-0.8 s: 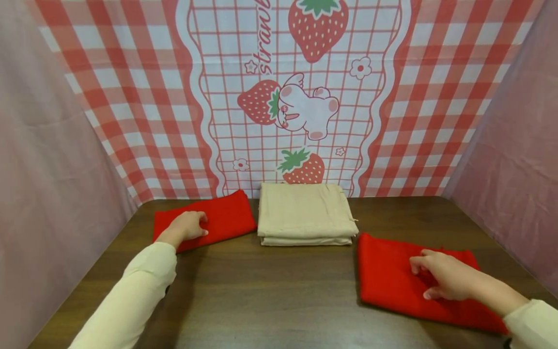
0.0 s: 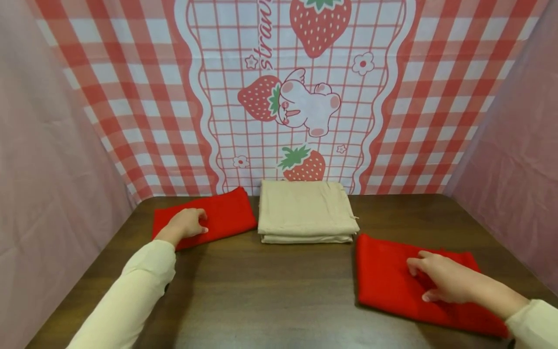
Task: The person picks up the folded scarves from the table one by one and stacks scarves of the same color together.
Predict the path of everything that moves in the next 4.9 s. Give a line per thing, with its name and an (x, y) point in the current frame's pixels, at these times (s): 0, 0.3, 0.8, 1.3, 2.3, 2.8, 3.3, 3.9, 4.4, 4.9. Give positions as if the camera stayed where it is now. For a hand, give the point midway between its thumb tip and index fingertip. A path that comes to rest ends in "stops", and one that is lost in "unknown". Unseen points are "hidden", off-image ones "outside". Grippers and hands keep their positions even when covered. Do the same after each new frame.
folded red scarf: (422, 284) (421, 284) (421, 286) (421, 287) (409, 289) (401, 290) (391, 291) (382, 293) (374, 293) (366, 293)
right hand: (421, 288) (421, 289) (420, 291) (419, 292) (410, 294) (401, 294) (390, 296) (381, 296) (375, 297) (369, 298)

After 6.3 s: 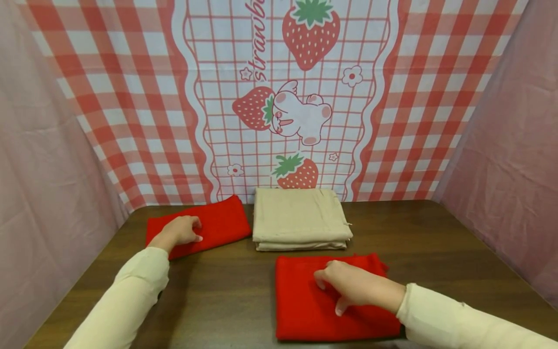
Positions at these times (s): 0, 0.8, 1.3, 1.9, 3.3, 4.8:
folded red scarf: (333, 297) (318, 297) (313, 296) stops
folded red scarf: (200, 227) (200, 227) (200, 227) (200, 227) (194, 233) (192, 242)
left hand: (207, 234) (207, 234) (207, 233) (207, 232) (201, 243) (193, 249)
right hand: (336, 302) (322, 301) (316, 300) (312, 299) (276, 272) (243, 225)

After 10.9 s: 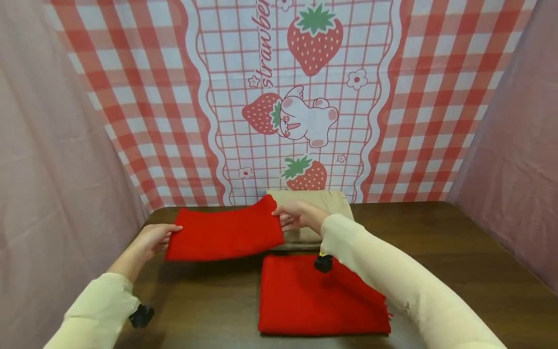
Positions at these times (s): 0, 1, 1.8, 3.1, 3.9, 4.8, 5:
folded red scarf: (226, 233) (244, 232) (258, 233) (274, 233) (288, 239) (302, 246) (303, 247)
left hand: (189, 229) (206, 225) (216, 224) (231, 225) (244, 226) (255, 232) (256, 233)
right hand: (278, 214) (297, 215) (311, 217) (327, 218) (340, 224) (358, 233) (359, 234)

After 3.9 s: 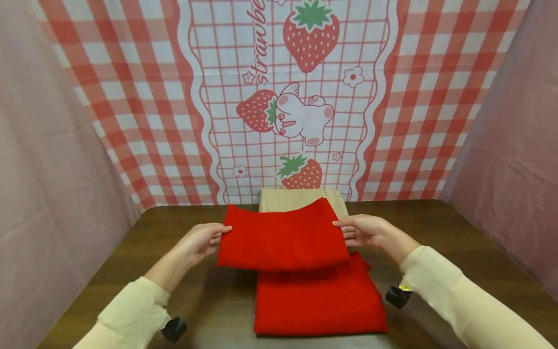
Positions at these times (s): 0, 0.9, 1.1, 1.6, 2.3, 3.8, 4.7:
folded red scarf: (283, 238) (298, 245) (299, 247) (299, 246) (302, 245) (305, 251) (306, 255)
left hand: (239, 226) (250, 232) (251, 232) (252, 232) (255, 231) (256, 237) (256, 239)
right hand: (336, 223) (354, 232) (355, 233) (355, 231) (357, 233) (362, 237) (363, 240)

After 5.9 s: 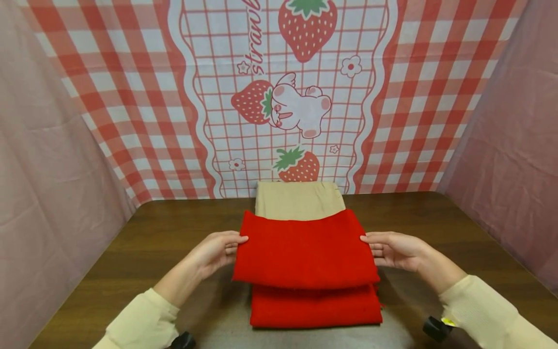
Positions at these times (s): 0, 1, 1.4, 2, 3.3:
folded red scarf: (304, 252) (306, 258) (305, 260) (307, 263) (310, 272)
left hand: (253, 236) (253, 237) (252, 239) (253, 245) (254, 258)
right hand: (364, 237) (367, 242) (367, 244) (370, 247) (374, 255)

